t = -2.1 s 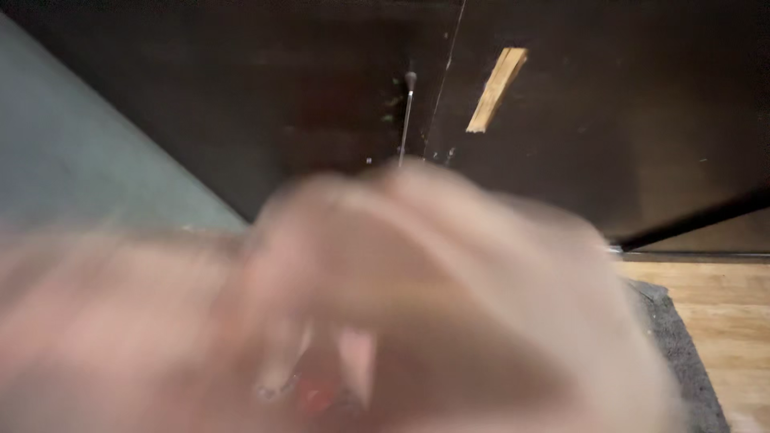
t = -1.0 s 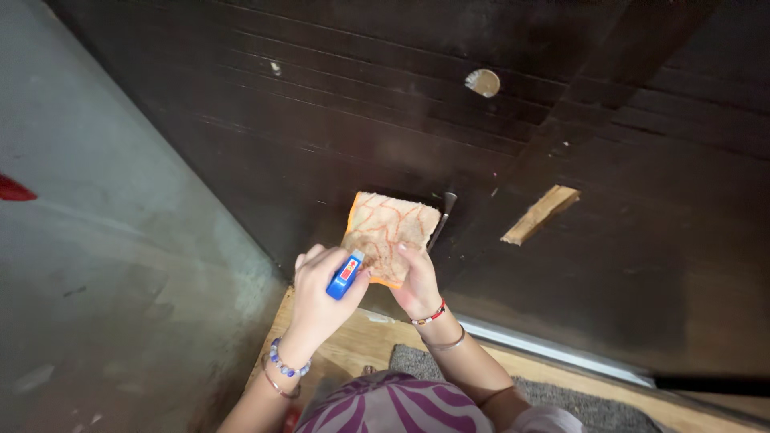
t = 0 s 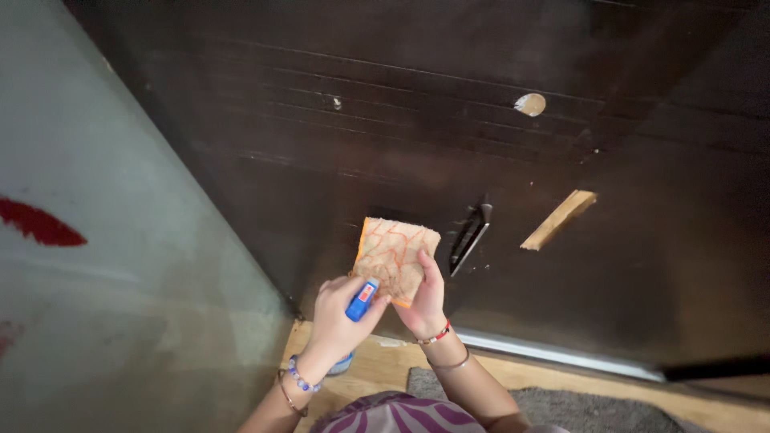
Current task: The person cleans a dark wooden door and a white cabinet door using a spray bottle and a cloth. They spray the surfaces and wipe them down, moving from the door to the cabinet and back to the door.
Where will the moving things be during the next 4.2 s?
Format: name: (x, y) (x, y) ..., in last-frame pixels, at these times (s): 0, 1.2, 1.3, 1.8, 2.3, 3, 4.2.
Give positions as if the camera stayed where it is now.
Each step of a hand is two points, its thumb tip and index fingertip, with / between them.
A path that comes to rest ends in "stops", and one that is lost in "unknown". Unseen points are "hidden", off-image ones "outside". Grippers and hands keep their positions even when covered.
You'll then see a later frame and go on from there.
clear spray bottle with blue trigger head: (357, 308) (304, 353) (305, 354) (327, 359) (331, 354) (353, 332) (346, 213)
beige cloth with orange trim: (395, 257) (370, 319) (376, 318) (370, 320) (376, 318) (398, 293) (540, 28)
left hand: (383, 298)/(368, 295) (328, 356)/(316, 346) (331, 358)/(323, 346) (350, 357)/(339, 351) (354, 353)/(339, 346) (374, 329)/(373, 319) (369, 177)/(377, 166)
right hand: (421, 252)/(394, 236) (396, 323)/(377, 296) (400, 323)/(380, 299) (390, 312)/(379, 299) (408, 314)/(386, 298) (428, 300)/(403, 275) (477, 8)/outside

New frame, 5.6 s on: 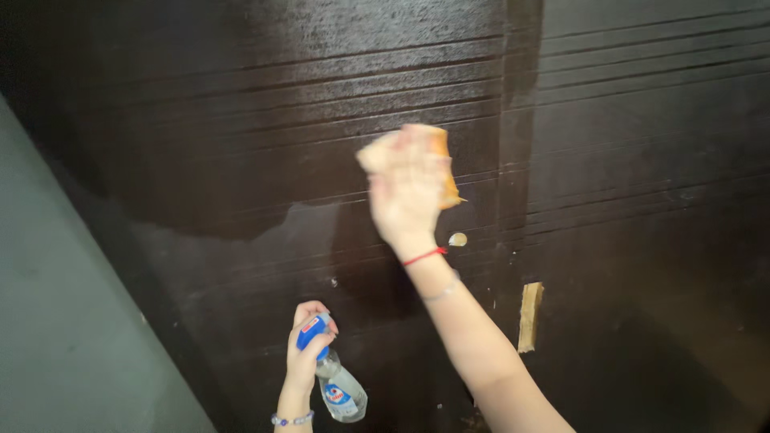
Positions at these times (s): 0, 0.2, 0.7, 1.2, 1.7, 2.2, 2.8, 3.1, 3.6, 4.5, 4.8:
clear spray bottle with blue trigger head: (331, 369) (331, 373) (281, 390) (243, 382) (238, 393) (232, 414) (235, 430) outside (231, 425) (232, 430) outside
beige cloth with orange trim: (409, 162) (323, 247) (397, 241) (297, 318) (283, 200) (283, 298) (172, 325) (181, 224) (51, 167) (37, 136) (152, 320)
left hand: (327, 334)/(326, 318) (322, 341)/(317, 321) (276, 349)/(274, 344) (238, 336)/(240, 338) (239, 357)/(240, 355) (234, 373)/(234, 371) (237, 391)/(238, 387) (234, 394)/(234, 392) (235, 393)/(235, 391) (236, 396)/(236, 396) (231, 413)/(232, 409)
right hand: (373, 187)/(389, 153) (313, 275)/(302, 244) (389, 257)/(384, 241) (290, 343)/(265, 320) (257, 237)/(254, 208) (275, 319)/(260, 302) (175, 349)/(142, 327) (172, 251)/(145, 226) (7, 175)/outside (58, 191)/(15, 150) (149, 350)/(143, 330)

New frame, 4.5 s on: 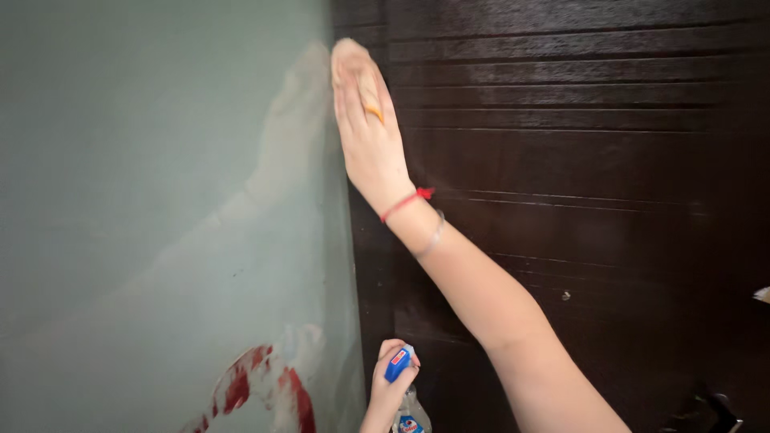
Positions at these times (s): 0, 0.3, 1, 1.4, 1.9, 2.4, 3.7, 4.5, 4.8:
clear spray bottle with blue trigger head: (407, 399) (396, 418) (393, 421) (391, 424) (383, 428) (401, 412) (438, 382) (479, 393) (489, 393)
beige cloth with orange trim: (360, 79) (373, 272) (396, 237) (374, 229) (375, 326) (463, 204) (622, 308) (596, 340) (641, 406)
left hand: (413, 368)/(413, 368) (401, 380)/(402, 377) (390, 379)/(390, 376) (384, 377)/(383, 375) (378, 384)/(372, 366) (394, 377)/(394, 368) (443, 372)/(455, 361) (477, 383)/(486, 376) (491, 393)/(499, 384)
right hand: (353, 134)/(343, 90) (366, 299)/(364, 279) (376, 261)/(384, 227) (376, 261)/(372, 232) (374, 361)/(365, 317) (432, 241)/(427, 211) (592, 334)/(617, 302) (543, 355)/(577, 334) (602, 409)/(651, 394)

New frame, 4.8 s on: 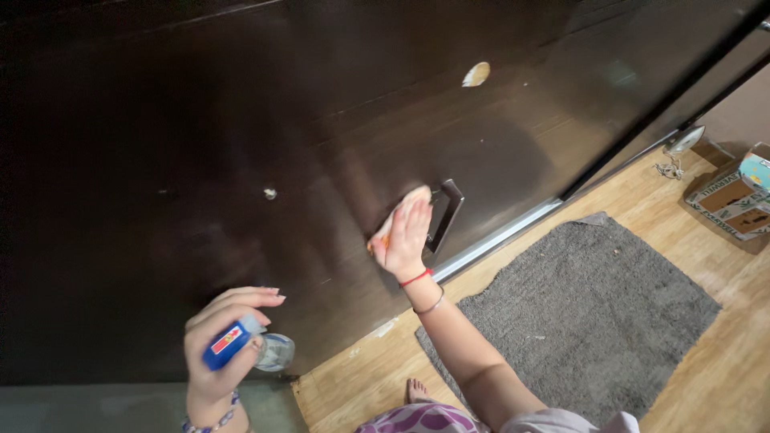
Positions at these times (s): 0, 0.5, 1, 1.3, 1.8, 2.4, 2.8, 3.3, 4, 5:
clear spray bottle with blue trigger head: (253, 345) (296, 320) (297, 320) (353, 305) (460, 236) (463, 230) (461, 225) (457, 235) (389, 290) (275, 404)
beige cloth with orange trim: (399, 216) (434, 180) (476, 120) (457, 172) (483, 129) (484, 100) (475, 144) (471, 177) (430, 179) (296, 204)
left hand: (255, 343)/(261, 323) (292, 316)/(298, 297) (290, 315)/(297, 295) (361, 298)/(363, 285) (470, 232)/(470, 220) (474, 224)/(472, 216) (473, 222)/(472, 213) (469, 230)/(467, 222) (385, 277)/(387, 262) (275, 394)/(273, 372)
right hand: (374, 236)/(403, 204) (408, 183)/(462, 154) (456, 149)/(489, 108) (448, 201)/(446, 177) (468, 153)/(488, 118) (475, 133)/(493, 85) (465, 162)/(479, 126) (447, 199)/(471, 166) (387, 215)/(379, 185) (375, 157)/(312, 165)

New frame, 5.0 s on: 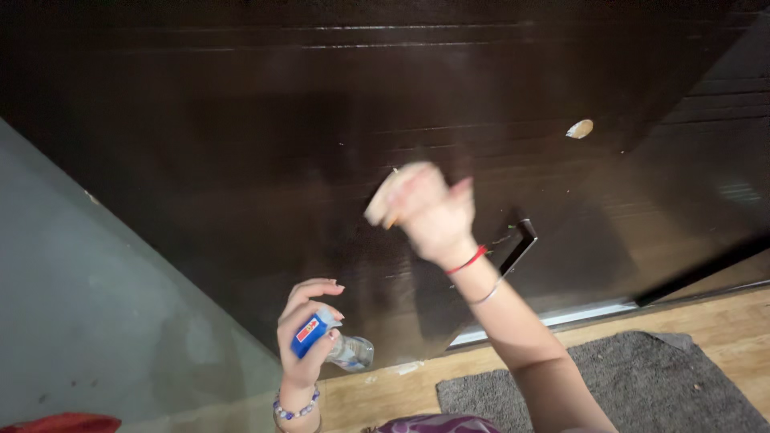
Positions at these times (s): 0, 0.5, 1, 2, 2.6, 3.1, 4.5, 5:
clear spray bottle with blue trigger head: (332, 344) (338, 338) (356, 276) stops
beige cloth with orange trim: (401, 192) (356, 266) (410, 223) (410, 233) (414, 218) (396, 225) (390, 223) (405, 212)
left hand: (335, 335)/(337, 318) (337, 329)/(342, 315) (365, 265)/(365, 254) (360, 273)/(363, 260) (356, 276)/(360, 261) stops
right hand: (473, 174)/(423, 166) (351, 286)/(336, 275) (392, 186)/(409, 183) (411, 210)/(412, 210) (403, 188)/(409, 177) (396, 181)/(402, 176) (384, 201)/(389, 194) (393, 182)/(399, 175)

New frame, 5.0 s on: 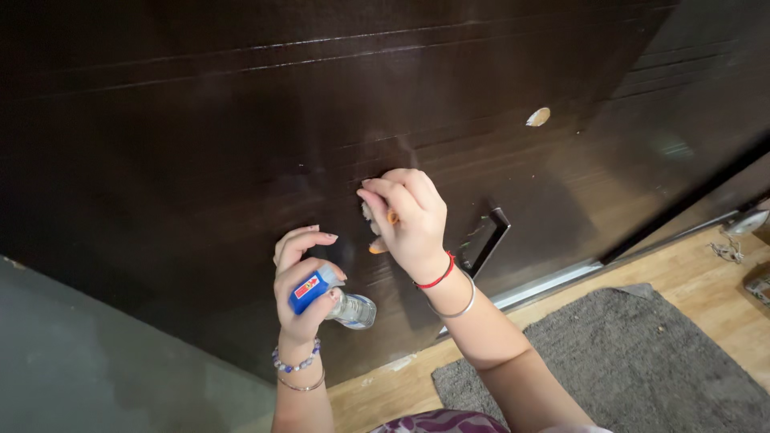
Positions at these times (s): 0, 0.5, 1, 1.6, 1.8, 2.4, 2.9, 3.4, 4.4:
clear spray bottle with blue trigger head: (334, 300) (340, 311) (344, 311) (344, 312) (345, 313) (346, 310) (345, 308) (345, 312) (335, 315)
beige cloth with orange trim: (380, 224) (383, 227) (385, 231) (382, 218) (381, 214) (381, 224) (378, 220) (385, 230) (396, 225)
right hand: (363, 194)/(369, 187) (362, 199)/(362, 183) (364, 200)/(366, 189) (374, 201)/(366, 181) (375, 198)/(378, 185) (360, 190)/(374, 189) (378, 187)/(388, 188) (364, 190)/(374, 190) (377, 196)/(383, 187)

